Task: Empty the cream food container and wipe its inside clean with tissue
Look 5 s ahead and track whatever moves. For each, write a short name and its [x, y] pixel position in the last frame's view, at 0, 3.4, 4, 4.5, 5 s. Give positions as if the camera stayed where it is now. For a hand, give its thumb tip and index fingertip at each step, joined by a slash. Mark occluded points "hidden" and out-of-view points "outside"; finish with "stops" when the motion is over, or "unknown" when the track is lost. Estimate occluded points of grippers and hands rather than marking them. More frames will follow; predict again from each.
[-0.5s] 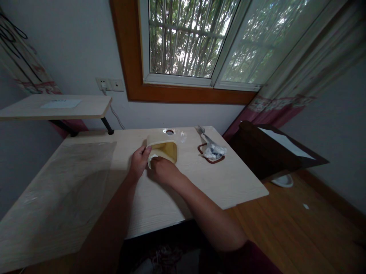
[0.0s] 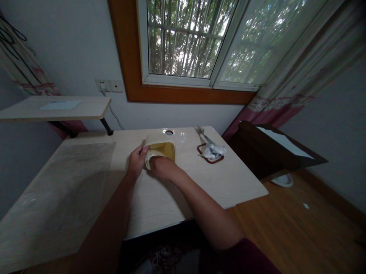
left hand: [147, 147]/[149, 152] [145, 146]/[150, 149] [151, 149]/[152, 153] [155, 150]/[152, 156] [156, 150]/[152, 157]
right hand: [152, 169]/[152, 166] [151, 158]/[143, 146] [152, 152]/[145, 149] [151, 159]/[150, 157] [158, 156]/[160, 158]

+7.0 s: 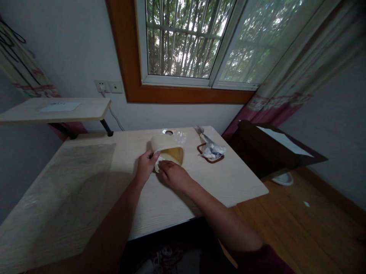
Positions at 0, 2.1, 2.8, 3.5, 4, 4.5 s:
cream food container: [168, 151] [157, 151] [155, 148] [156, 146] [157, 145] [158, 143]
white tissue: [161, 161] [144, 157] [143, 154] [143, 151] [148, 145] [148, 144]
left hand: [159, 152]/[155, 159] [144, 142]/[148, 147] [141, 139]/[145, 146] [142, 136]/[147, 144] [144, 134]/[149, 138] [146, 132]/[150, 136]
right hand: [160, 172]/[158, 168] [146, 158]/[143, 149] [144, 155]/[144, 151] [146, 151]/[145, 144] [154, 148]/[155, 147] [152, 152]/[153, 150]

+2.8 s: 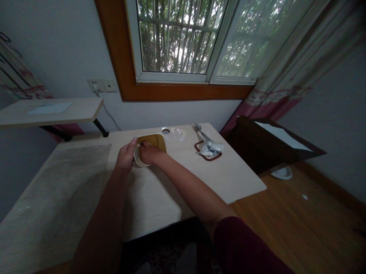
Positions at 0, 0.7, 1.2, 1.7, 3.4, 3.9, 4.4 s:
white tissue: [139, 154] [138, 151] [144, 145] [144, 144] hidden hidden [143, 149]
left hand: [136, 139]/[140, 147] [136, 137]/[142, 144] [138, 135]/[144, 138] stops
right hand: [140, 156]/[140, 151] [142, 152]/[141, 144] [150, 148]/[151, 147] [148, 152]/[150, 150] unknown

